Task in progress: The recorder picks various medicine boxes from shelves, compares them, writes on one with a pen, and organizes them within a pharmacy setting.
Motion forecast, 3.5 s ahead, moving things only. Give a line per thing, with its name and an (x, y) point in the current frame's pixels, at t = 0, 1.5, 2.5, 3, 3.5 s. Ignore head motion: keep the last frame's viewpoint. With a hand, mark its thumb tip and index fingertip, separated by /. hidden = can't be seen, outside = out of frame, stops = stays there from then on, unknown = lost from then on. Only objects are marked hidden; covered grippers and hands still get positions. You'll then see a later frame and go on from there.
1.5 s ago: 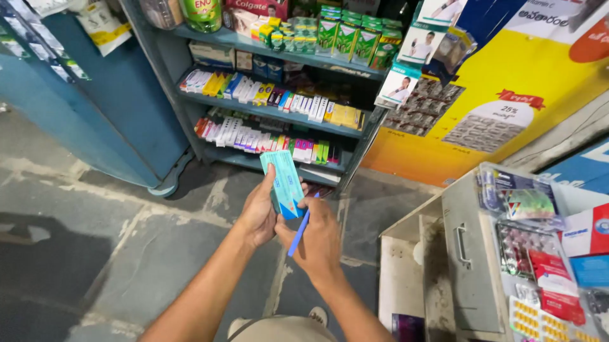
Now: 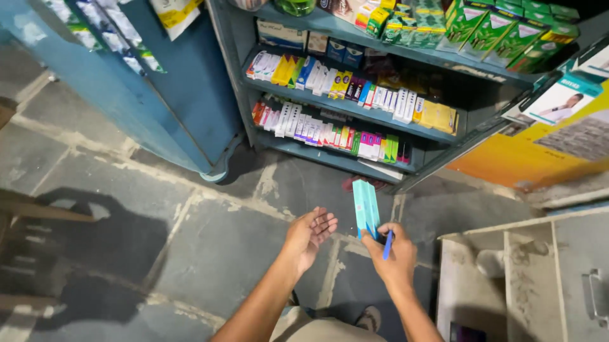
pair of teal medicine boxes: (366, 209) (339, 176) hidden hidden (261, 207)
blue pen: (388, 244) (358, 209) (265, 136) (268, 128) (272, 128)
left hand: (316, 208)/(326, 212) (341, 195)/(345, 194) unknown
right hand: (364, 232)/(381, 234) (344, 210)/(359, 191) (258, 133)/(279, 127) (259, 130)/(281, 124) (271, 129)/(286, 126)

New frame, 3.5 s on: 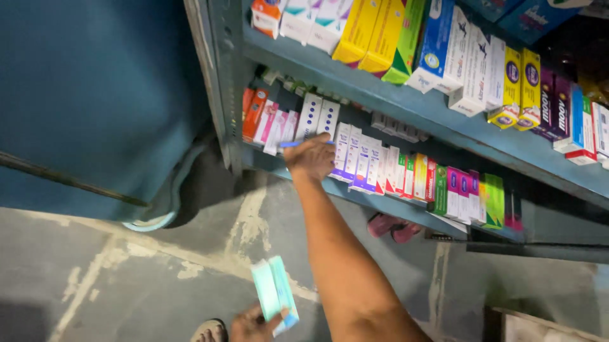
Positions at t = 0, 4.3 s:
pair of teal medicine boxes: (274, 293) (314, 305)
blue pen: (300, 143) (422, 184)
long white Soframycin box: (307, 120) (534, 188)
left hand: (285, 311)/(283, 301) (317, 329)/(318, 316)
right hand: (297, 144)/(326, 142) (429, 165)/(422, 172)

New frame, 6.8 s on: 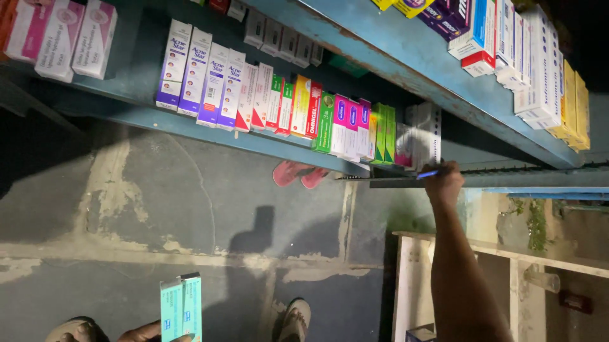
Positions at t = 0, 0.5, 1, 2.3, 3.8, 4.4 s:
pair of teal medicine boxes: hidden (158, 307) (143, 291) (149, 62) stops
blue pen: (430, 174) (229, 338) (176, 334) (31, 55) (163, 143) (133, 155)
long white Soframycin box: (431, 135) hidden hidden hidden (461, 148) (461, 148)
right hand: (430, 164)/(443, 167) (218, 318)/(229, 294) (162, 326)/(180, 306) outside (141, 118)/(136, 107) (102, 142)/(93, 122)

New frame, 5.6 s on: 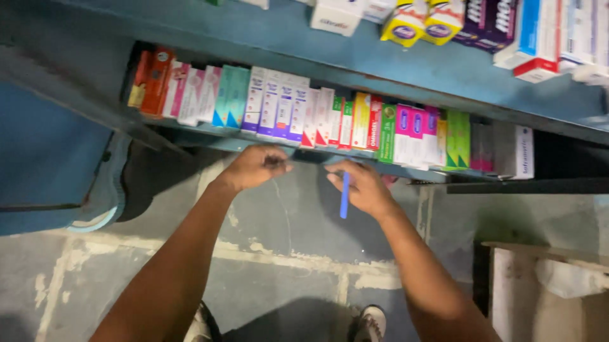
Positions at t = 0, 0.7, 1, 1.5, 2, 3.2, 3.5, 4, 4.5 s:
blue pen: (344, 193) (417, 174) (415, 175) (440, 183) (472, 335) hidden hidden hidden hidden
left hand: (289, 170)/(288, 162) (340, 181)/(341, 163) (331, 176)/(332, 159) (337, 221)/(341, 196) (316, 309)/(313, 288) outside outside outside outside
right hand: (332, 181)/(332, 169) (407, 180)/(403, 174) (414, 180)/(409, 166) (437, 187)/(436, 186) (453, 297)/(460, 280) unknown

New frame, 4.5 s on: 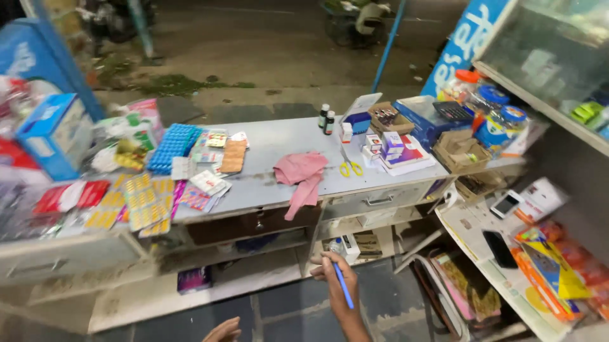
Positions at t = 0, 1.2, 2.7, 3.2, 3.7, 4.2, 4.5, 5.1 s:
blue pen: (343, 284) (364, 197) (350, 175) (305, 186) (304, 188) (306, 173) (300, 165) (295, 165)
pink cloth: (301, 176) (268, 204) (242, 192) (232, 181) stops
pair of small white medicine boxes: (373, 146) (373, 146) (338, 144) (286, 153) (290, 153) (282, 154) (278, 152) (274, 151)
left hand: (235, 340)/(237, 320) (298, 217)/(293, 194) (268, 202)/(260, 187) (292, 193)/(275, 168) (290, 190)/(274, 163) (289, 180)/(272, 164) (288, 179)/(271, 159) (285, 176)/(275, 161)
right hand: (327, 259)/(322, 252) (353, 183)/(357, 179) (343, 171)/(355, 162) (294, 189)/(301, 174) (294, 182)/(300, 179) (296, 167)/(295, 167) (286, 163)/(282, 165) (281, 169)/(281, 169)

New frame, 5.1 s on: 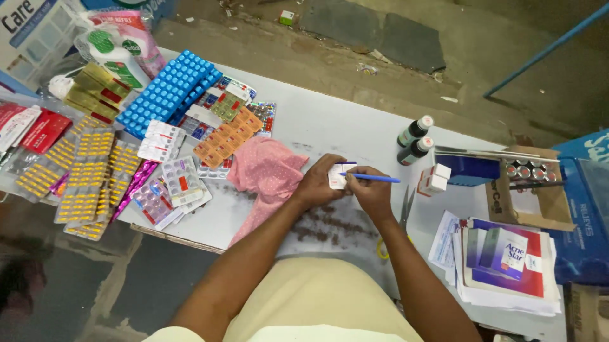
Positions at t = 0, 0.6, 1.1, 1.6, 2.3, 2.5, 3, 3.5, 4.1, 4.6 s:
blue pen: (371, 178) (368, 180) (366, 182) (366, 180) (374, 182) (380, 181) (378, 178) (380, 179) (375, 202) (389, 207)
left hand: (348, 191)/(345, 160) (345, 191)/(343, 162) (342, 192)/(342, 162) (343, 191)/(342, 161) (341, 192)/(341, 161) (340, 191)/(341, 161) (340, 190)/(340, 160) (340, 191)/(341, 161) (335, 193)/(331, 147) (316, 227)/(295, 196)
right hand: (348, 175)/(348, 172) (345, 179)/(346, 177) (344, 179)/(346, 179) (344, 179)/(346, 177) (351, 178)/(352, 177) (357, 176)/(358, 175) (356, 174)/(357, 172) (359, 173)/(359, 173) (369, 183)/(366, 175) (376, 191)/(378, 184)

